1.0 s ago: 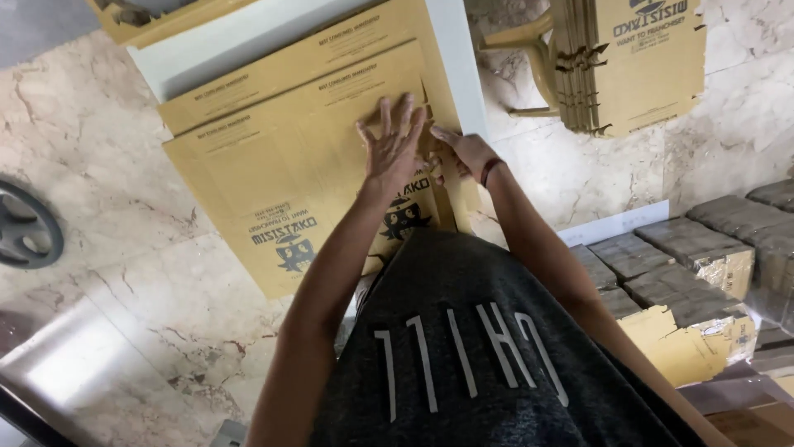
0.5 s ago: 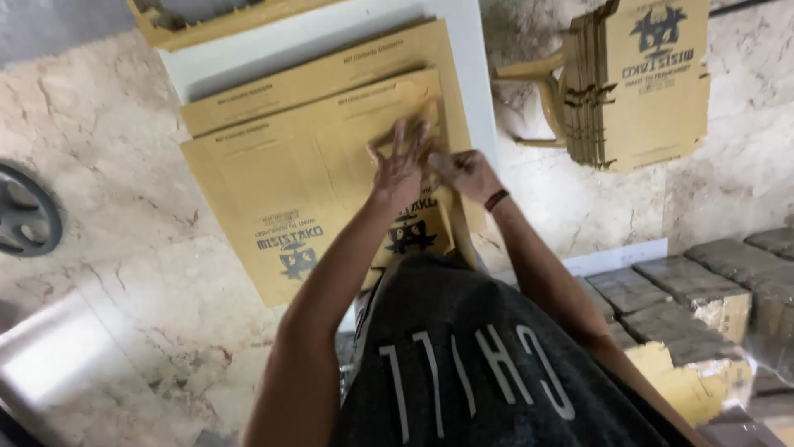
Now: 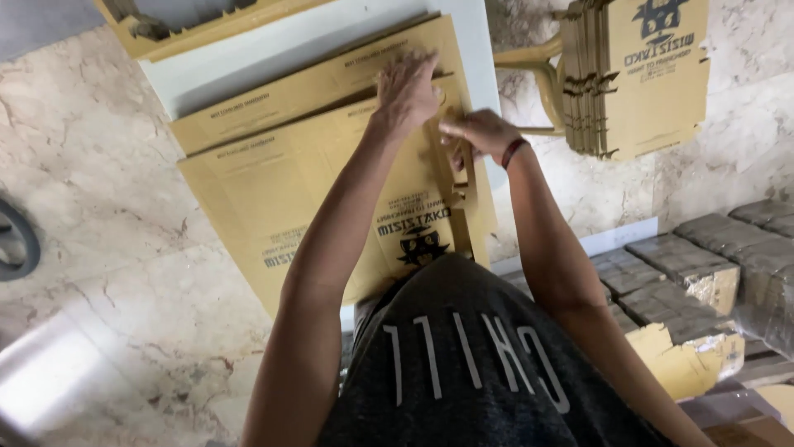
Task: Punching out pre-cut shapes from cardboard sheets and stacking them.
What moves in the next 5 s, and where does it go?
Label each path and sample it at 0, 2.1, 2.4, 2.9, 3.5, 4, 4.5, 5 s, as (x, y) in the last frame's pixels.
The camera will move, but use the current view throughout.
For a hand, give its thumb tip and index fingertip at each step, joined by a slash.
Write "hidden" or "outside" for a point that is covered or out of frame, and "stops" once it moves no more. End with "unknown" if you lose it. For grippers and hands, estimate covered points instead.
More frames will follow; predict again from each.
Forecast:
bunch of printed die-cut brown cardboard sheets: (341, 199) (578, 259) (533, 253) (544, 252) (542, 252) (551, 260) (539, 260) (541, 251)
left hand: (434, 93)/(437, 49) (750, 300)/(754, 286) (717, 294)/(758, 277) (625, 277)/(670, 283) (617, 280)/(680, 270) (626, 285)/(690, 269) (620, 264)/(652, 260) (513, 185)/(518, 153)
right hand: (439, 126)/(443, 143) (709, 292)/(710, 325) (710, 291)/(700, 307) (736, 287)/(747, 265) (673, 256)/(704, 281) (692, 267)/(741, 299) (732, 405)/(746, 418) (596, 415)/(582, 410)

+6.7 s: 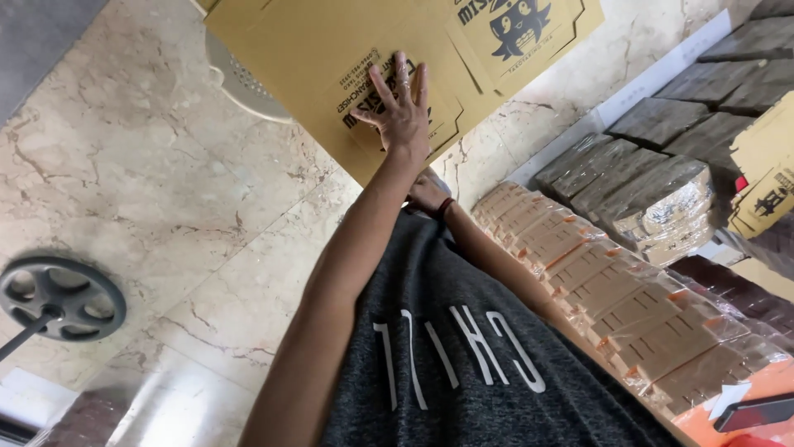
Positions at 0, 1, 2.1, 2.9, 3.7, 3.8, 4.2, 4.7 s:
bunch of printed die-cut brown cardboard sheets: (403, 31) (427, 9) outside outside outside outside outside outside
left hand: (414, 135)/(422, 61) (377, 159)/(377, 174) (320, 122)/(351, 130) (358, 98)/(360, 111) (313, 101)/(338, 117) (297, 105)/(324, 123) (298, 99)/(333, 110) (276, 55)/(314, 59)
right hand: (404, 194)/(396, 195) (424, 163)/(442, 167) (322, 113)/(366, 118) (294, 123)/(338, 103) (301, 103)/(346, 105) (298, 103)/(346, 115) (308, 113)/(336, 110) (293, 76)/(292, 71)

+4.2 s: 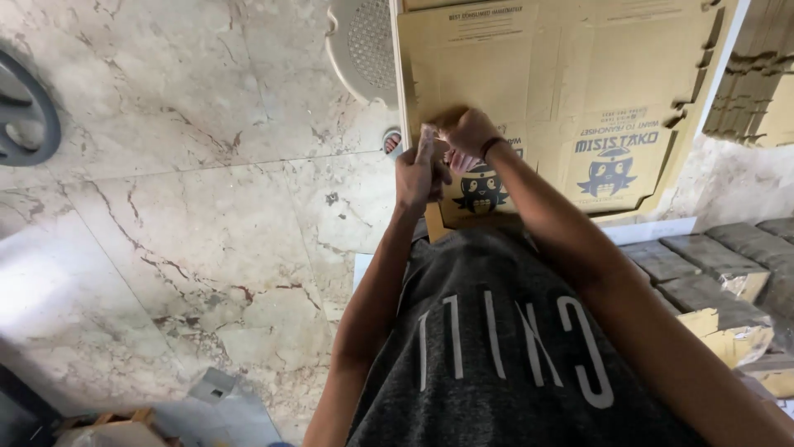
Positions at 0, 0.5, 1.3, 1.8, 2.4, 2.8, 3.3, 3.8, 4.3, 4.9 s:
bunch of printed die-cut brown cardboard sheets: (552, 114) (555, 124) (544, 118) (571, 141) (553, 137) (558, 130) (548, 128) (555, 126) (559, 126) (566, 124)
left hand: (423, 140)/(440, 163) (461, 127)/(480, 144) (439, 231)/(442, 221) (448, 227)/(466, 230) (519, 202)/(535, 138) (490, 172)/(524, 129) (512, 123)/(518, 58) (509, 127)/(521, 58) (498, 132)/(514, 65) (500, 129)/(519, 66)
right hand: (422, 154)/(440, 161) (413, 103)/(414, 99) (562, 191)/(563, 198) (560, 176)/(578, 212) (519, 217)/(524, 201) (555, 187)/(539, 212) (534, 163)/(532, 182) (554, 149)/(538, 176) (555, 145)/(543, 172) (557, 144)/(543, 151)

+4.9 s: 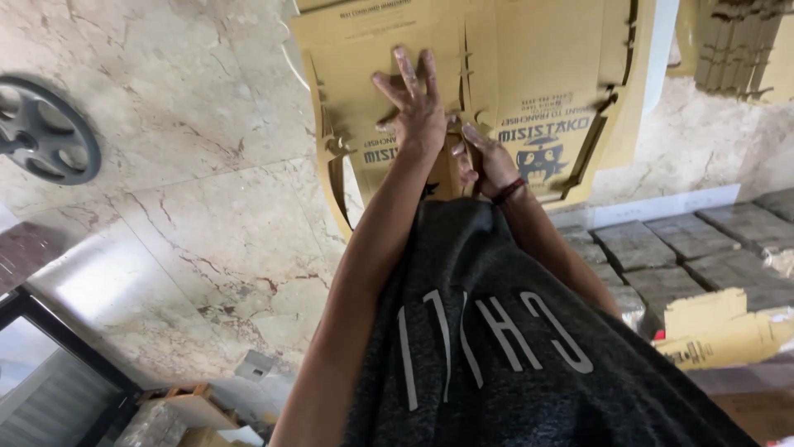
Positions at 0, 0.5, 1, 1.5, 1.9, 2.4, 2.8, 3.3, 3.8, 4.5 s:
left hand: (422, 116)/(421, 51) (404, 118)/(422, 50) (442, 129)/(436, 146) (486, 126)/(489, 144) (476, 125)/(503, 143) (472, 114)/(486, 138) (498, 113)/(507, 131) (476, 117)/(487, 133) (472, 121)/(492, 124) (491, 116)/(487, 120)
right hand: (463, 128)/(452, 138) (465, 136)/(456, 164) (453, 152)/(467, 162) (520, 180)/(534, 193) (477, 125)/(503, 145) (482, 118)/(497, 133) (471, 100)/(498, 134) (461, 111)/(496, 119) (481, 107)/(486, 116) (469, 98)/(482, 101)

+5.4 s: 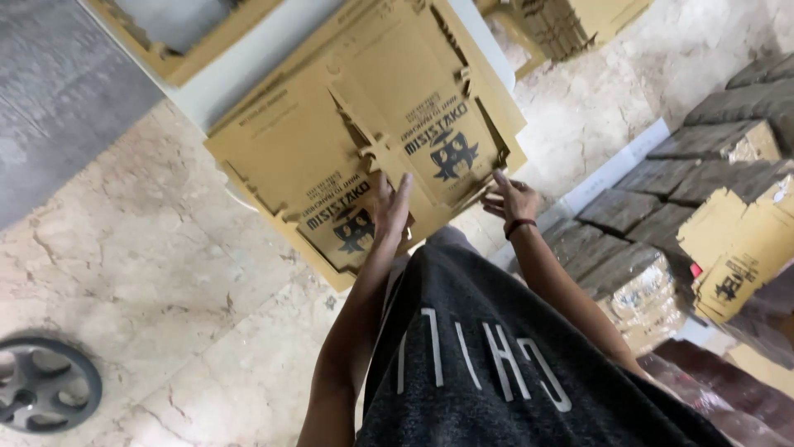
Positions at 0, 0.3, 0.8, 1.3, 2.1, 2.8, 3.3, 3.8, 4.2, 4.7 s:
left hand: (408, 172)/(382, 172) (356, 160)/(349, 159) (286, 116)/(265, 96) (270, 111)/(268, 106) (284, 222)/(249, 215) (254, 214)/(224, 206) (263, 215)/(237, 205) (234, 218)/(208, 209) (228, 221)/(214, 212) (261, 229)/(245, 217)
right hand: (494, 166)/(503, 179) (474, 172)/(493, 177) (529, 167)/(537, 169) (532, 158)/(541, 152) (489, 171)/(490, 179) (481, 177)/(489, 181) (522, 141)/(531, 145) (552, 136)/(561, 135) (562, 133)/(590, 115) (513, 169)/(529, 159)

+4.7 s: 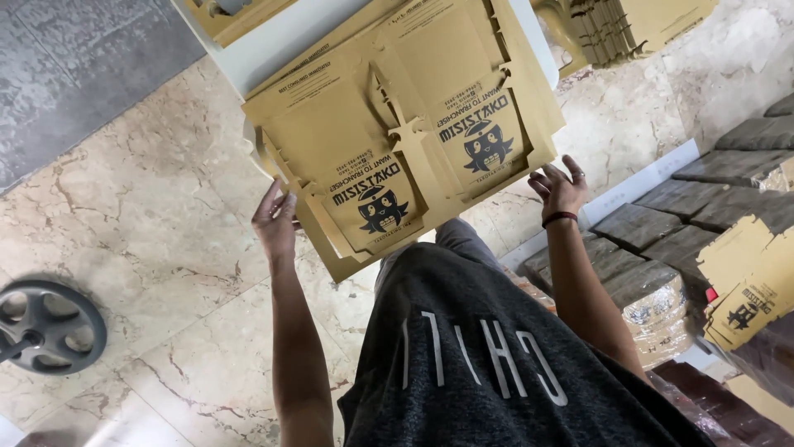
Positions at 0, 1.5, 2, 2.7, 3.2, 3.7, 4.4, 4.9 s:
bunch of printed die-cut brown cardboard sheets: (409, 134) (409, 122) (405, 128) (411, 125) (407, 133) (412, 125) (414, 161) (415, 186)
left hand: (289, 193)/(275, 179) (317, 101)/(293, 73) (322, 70)/(319, 43) (378, 34)/(374, 23) (373, 38)/(372, 27) (333, 44)/(334, 2) (326, 155)/(309, 130) (369, 248)/(339, 234)
right hand: (548, 163)/(565, 155) (513, 173)/(513, 181) (522, 169)/(532, 177) (539, 180)/(542, 183) (543, 165)/(544, 168) (465, 197)/(450, 213) (465, 216)/(469, 220) (491, 169)/(501, 165)

